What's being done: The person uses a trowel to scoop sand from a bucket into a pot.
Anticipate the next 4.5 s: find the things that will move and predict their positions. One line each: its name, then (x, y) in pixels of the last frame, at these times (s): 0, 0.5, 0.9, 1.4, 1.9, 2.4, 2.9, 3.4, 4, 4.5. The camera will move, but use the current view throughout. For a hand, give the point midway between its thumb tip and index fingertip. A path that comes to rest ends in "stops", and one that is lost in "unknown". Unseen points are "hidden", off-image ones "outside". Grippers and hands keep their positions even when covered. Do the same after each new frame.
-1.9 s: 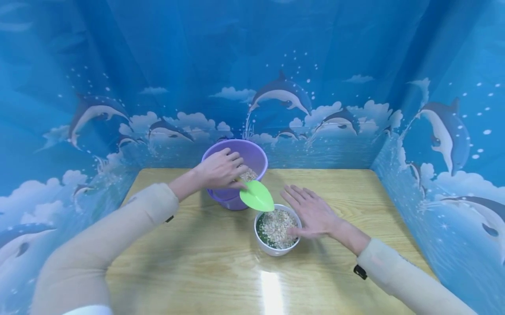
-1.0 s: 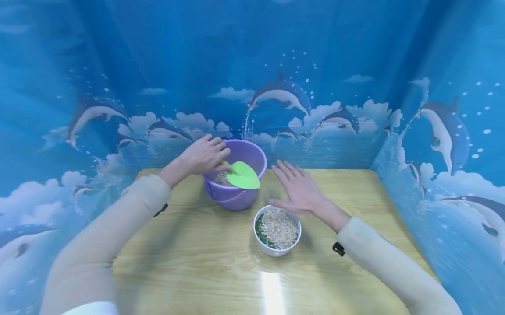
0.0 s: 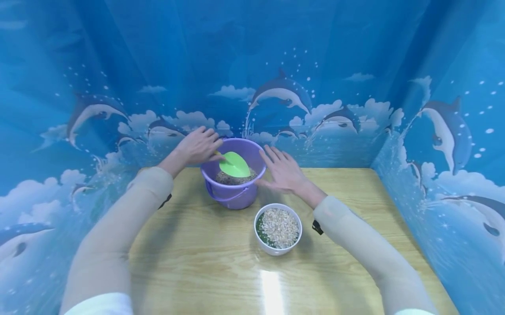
green trowel with yellow handle: (234, 164) (232, 163) (230, 164) (225, 162) (225, 167) (226, 168) (228, 171) (229, 173) stops
left hand: (219, 153) (221, 152) (221, 152) (220, 149) (219, 155) (220, 157) (224, 161) (226, 163) (229, 167) (229, 167)

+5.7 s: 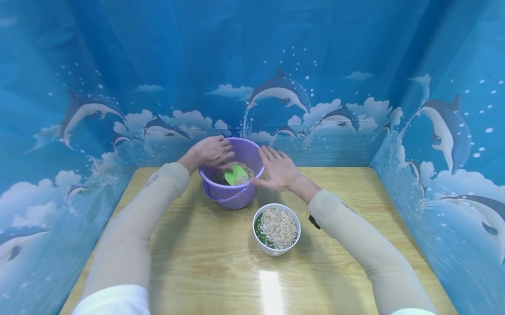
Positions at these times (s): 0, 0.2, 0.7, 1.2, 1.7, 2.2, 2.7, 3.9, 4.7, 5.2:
green trowel with yellow handle: (234, 174) (234, 173) (233, 170) (230, 168) (228, 165) (227, 164) (228, 164) (235, 173) (244, 182) (250, 189)
left hand: (229, 164) (228, 162) (222, 159) (216, 157) (214, 155) (213, 154) (213, 155) (220, 163) (231, 169) (239, 175)
right hand: (253, 162) (253, 163) (253, 163) (254, 163) (253, 163) (254, 163) (254, 163) (262, 175) (271, 200) (276, 212)

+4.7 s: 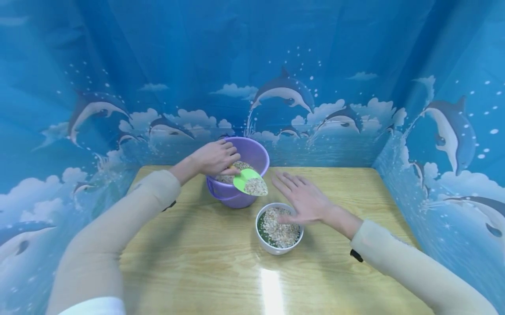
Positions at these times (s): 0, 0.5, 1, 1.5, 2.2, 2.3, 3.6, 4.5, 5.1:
green trowel with yellow handle: (248, 181) (254, 188) (258, 193) (263, 196) (266, 200) (266, 201) (263, 206) (261, 205) (258, 201)
left hand: (235, 168) (242, 174) (249, 177) (254, 179) (260, 181) (261, 181) (263, 186) (262, 185) (259, 181)
right hand: (274, 199) (279, 211) (281, 218) stops

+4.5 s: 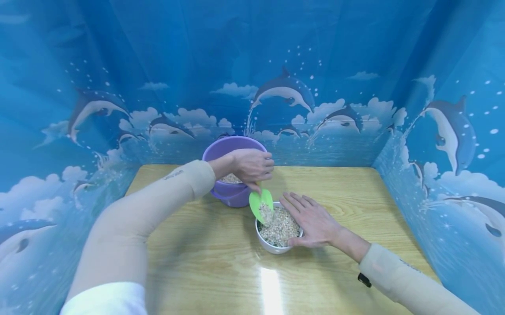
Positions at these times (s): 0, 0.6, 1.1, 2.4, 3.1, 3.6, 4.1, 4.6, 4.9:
green trowel with yellow handle: (261, 204) (257, 200) (256, 199) (258, 198) (250, 182) (240, 168) (237, 161) (233, 160) (232, 161)
left hand: (262, 184) (259, 180) (258, 179) (251, 179) (238, 166) (226, 156) (220, 150) stops

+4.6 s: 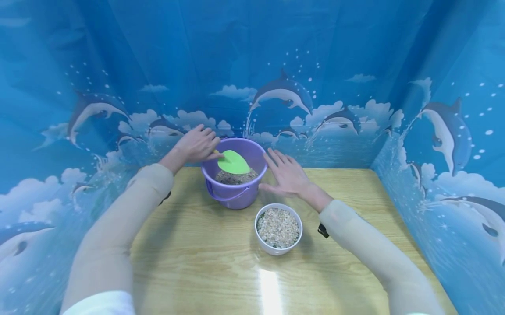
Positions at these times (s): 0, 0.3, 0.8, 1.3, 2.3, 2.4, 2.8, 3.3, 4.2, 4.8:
green trowel with yellow handle: (232, 162) (231, 163) (232, 166) (229, 168) (221, 164) (220, 166) (224, 170) (231, 177) (231, 177) (236, 178)
left hand: (216, 152) (217, 151) (220, 153) (219, 154) (217, 150) (217, 151) (219, 156) (228, 166) (228, 166) (231, 168)

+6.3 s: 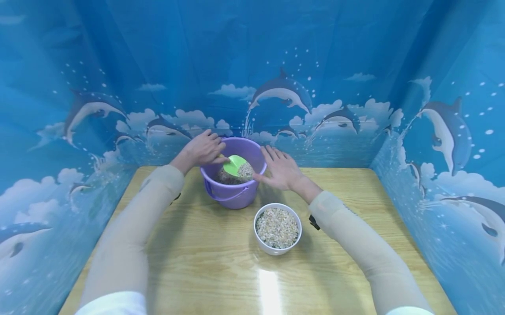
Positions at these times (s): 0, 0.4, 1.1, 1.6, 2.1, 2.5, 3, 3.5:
green trowel with yellow handle: (236, 166) (235, 165) (234, 165) (235, 167) (234, 168) (233, 170) (237, 174) (240, 183)
left hand: (222, 156) (221, 155) (219, 155) (222, 158) (219, 157) (219, 160) (221, 163) (225, 170)

